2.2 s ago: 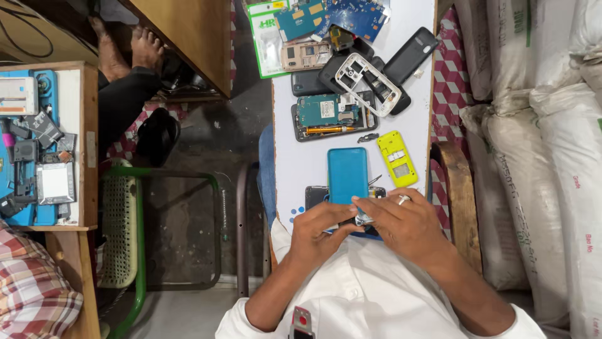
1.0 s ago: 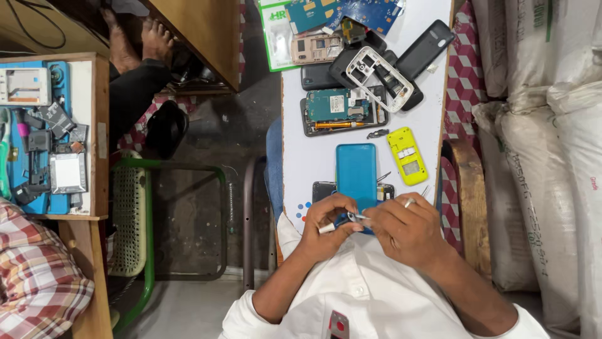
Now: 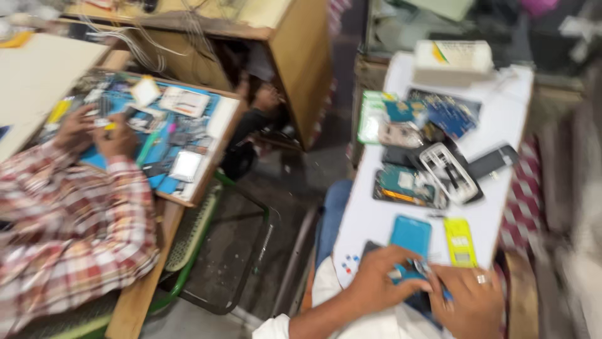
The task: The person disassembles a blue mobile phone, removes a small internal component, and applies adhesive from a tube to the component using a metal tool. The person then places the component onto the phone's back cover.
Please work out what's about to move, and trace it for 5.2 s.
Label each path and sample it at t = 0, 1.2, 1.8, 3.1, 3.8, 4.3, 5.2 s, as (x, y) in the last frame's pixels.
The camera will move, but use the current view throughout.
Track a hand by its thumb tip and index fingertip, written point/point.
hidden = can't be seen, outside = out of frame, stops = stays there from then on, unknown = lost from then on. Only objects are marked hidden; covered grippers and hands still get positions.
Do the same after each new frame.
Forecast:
adhesive tube: (423, 270) (446, 272) (443, 273) (432, 274) (437, 280) (432, 286) (426, 287)
left hand: (429, 291)/(419, 261) (434, 280)/(432, 270) (435, 280)/(432, 272) (429, 275)/(434, 267) (429, 291)/(435, 268) (429, 302)/(432, 279) (411, 276)/(409, 247)
right hand: (432, 274)/(434, 268) (441, 266)/(443, 252) (441, 263)/(432, 239) (432, 274)/(442, 277) (449, 274)/(446, 267) (434, 287)/(442, 280) (437, 303)/(426, 294)

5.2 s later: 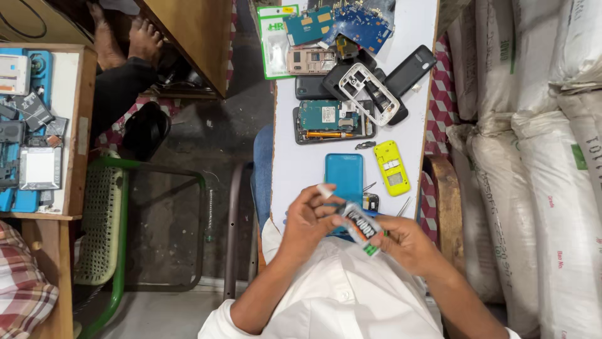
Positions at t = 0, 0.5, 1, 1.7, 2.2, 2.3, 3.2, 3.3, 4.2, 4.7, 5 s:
adhesive tube: (359, 225) (353, 218) (352, 222) (355, 218) (356, 213) (356, 212) (358, 214) (357, 212) (354, 256) (354, 249) (348, 242)
left hand: (343, 222)/(334, 194) (347, 209)/(349, 207) (338, 213)/(338, 197) (348, 216)/(354, 210) (345, 213)/(344, 202) (344, 212)/(344, 203) (336, 217)/(354, 209) (337, 215)/(353, 206) (355, 271)/(354, 251) (359, 260)/(360, 248) (355, 251)/(357, 242)
right hand: (373, 235)/(362, 229) (360, 227)/(356, 226) (362, 234)/(359, 233) (361, 215)/(362, 205) (356, 217)/(362, 198) (356, 215)/(361, 194) (359, 217)/(362, 210) (358, 215)/(363, 208) (360, 263)/(363, 251) (364, 254)/(365, 245) (361, 244)/(363, 244)

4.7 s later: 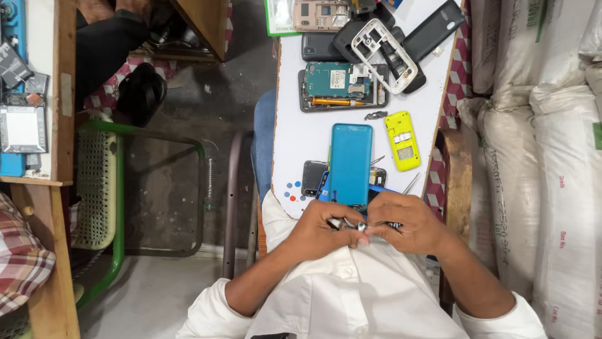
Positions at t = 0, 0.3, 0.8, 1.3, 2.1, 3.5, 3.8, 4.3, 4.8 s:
adhesive tube: (358, 226) (353, 219) (344, 212) (359, 216) (353, 209) (354, 214) (354, 214) (290, 199) (316, 201)
thin metal tool: (411, 185) (411, 185) (411, 185) (411, 185) (411, 185) (411, 185) (411, 185) (420, 191) (426, 195)
left hand: (364, 237)/(365, 226) (360, 229)/(362, 219) (350, 220)/(354, 207) (355, 226)/(359, 206) (349, 216)/(354, 199) (346, 224)/(348, 207) (347, 211)/(349, 195) (290, 189)/(292, 174) (314, 177)/(319, 165)
right hand: (368, 232)/(370, 223) (367, 222)/(369, 221) (355, 215)/(362, 209) (370, 221)/(366, 209) (361, 215)/(361, 206) (375, 215)/(370, 210) (360, 232)/(369, 227) (407, 203)/(397, 195) (442, 205)/(425, 192)

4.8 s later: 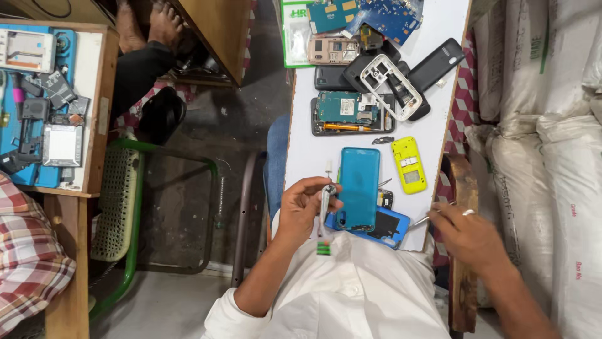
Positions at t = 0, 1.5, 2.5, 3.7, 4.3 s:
adhesive tube: (325, 217) (359, 228) (374, 223) (321, 190) (321, 175)
thin metal tool: (433, 216) (401, 224) (411, 202) (441, 195) (458, 203)
left hand: (324, 193)/(329, 182) (349, 203)/(354, 190) (358, 202)/(365, 192) (302, 169)/(301, 159) (315, 155)/(314, 145)
right hand: (448, 227)/(431, 213) (374, 208)/(378, 204) (386, 202)/(391, 199) (435, 195)/(435, 192) (453, 192)/(461, 198)

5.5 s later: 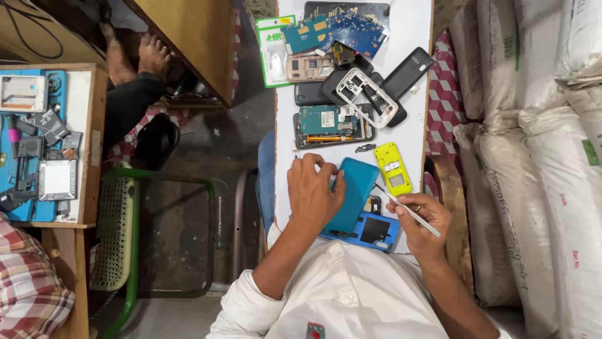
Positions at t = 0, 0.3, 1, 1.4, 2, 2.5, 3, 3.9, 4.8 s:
thin metal tool: (407, 209) (413, 200) (400, 185) (402, 184) (420, 196) (428, 192) (433, 191) (392, 202) (429, 183)
teal phone back cover: (350, 197) (360, 190) (365, 220) (364, 216) (354, 214) (363, 218) stops
small black phone component: (365, 148) (365, 148) (365, 148) (365, 148) (365, 148) (365, 148) (376, 145) (380, 168) (377, 168)
left hand: (340, 174)/(334, 172) (350, 166)/(345, 164) (355, 190)/(355, 176) (350, 188)/(351, 174) (342, 190)/(337, 166) (355, 165)/(357, 155) (369, 157)/(369, 153) (377, 176)/(381, 171) (374, 176)/(380, 170)
right hand: (399, 208)/(401, 200) (404, 199)/(411, 193) (393, 182)/(404, 183) (398, 179)/(407, 183) (418, 193)/(422, 192) (426, 187)/(431, 188) (431, 190)/(433, 188) (387, 194)/(389, 197) (434, 188)/(431, 183)

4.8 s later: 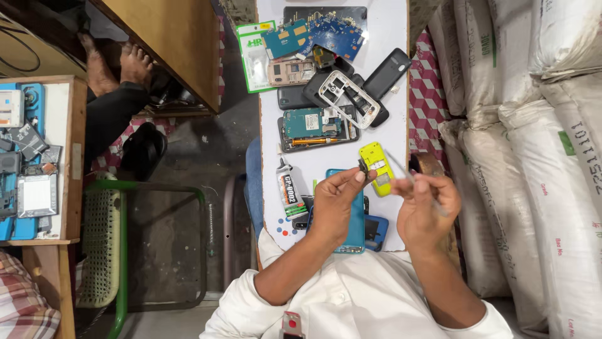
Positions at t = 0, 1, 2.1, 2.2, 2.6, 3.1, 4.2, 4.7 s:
thin metal tool: (414, 181) (388, 204) (411, 201) (415, 197) (405, 181) (402, 184) (428, 186) (410, 187)
small black phone component: (363, 169) (359, 169) (355, 165) (357, 167) (362, 173) (366, 178) (364, 182) (357, 177)
left hand: (360, 177)/(366, 170) (360, 181)/(364, 178) (355, 177)/(357, 171) (357, 179)/(359, 172) (362, 185)/(362, 172) (366, 191)/(366, 176) (368, 195)/(368, 172) (361, 190)/(360, 170)
right hand: (419, 185)/(416, 180) (383, 201)/(388, 196) (414, 205)/(411, 192) (412, 199)/(410, 186) (404, 183)/(397, 175) (398, 183)/(395, 177) (422, 186)/(425, 178) (408, 193)/(409, 180)

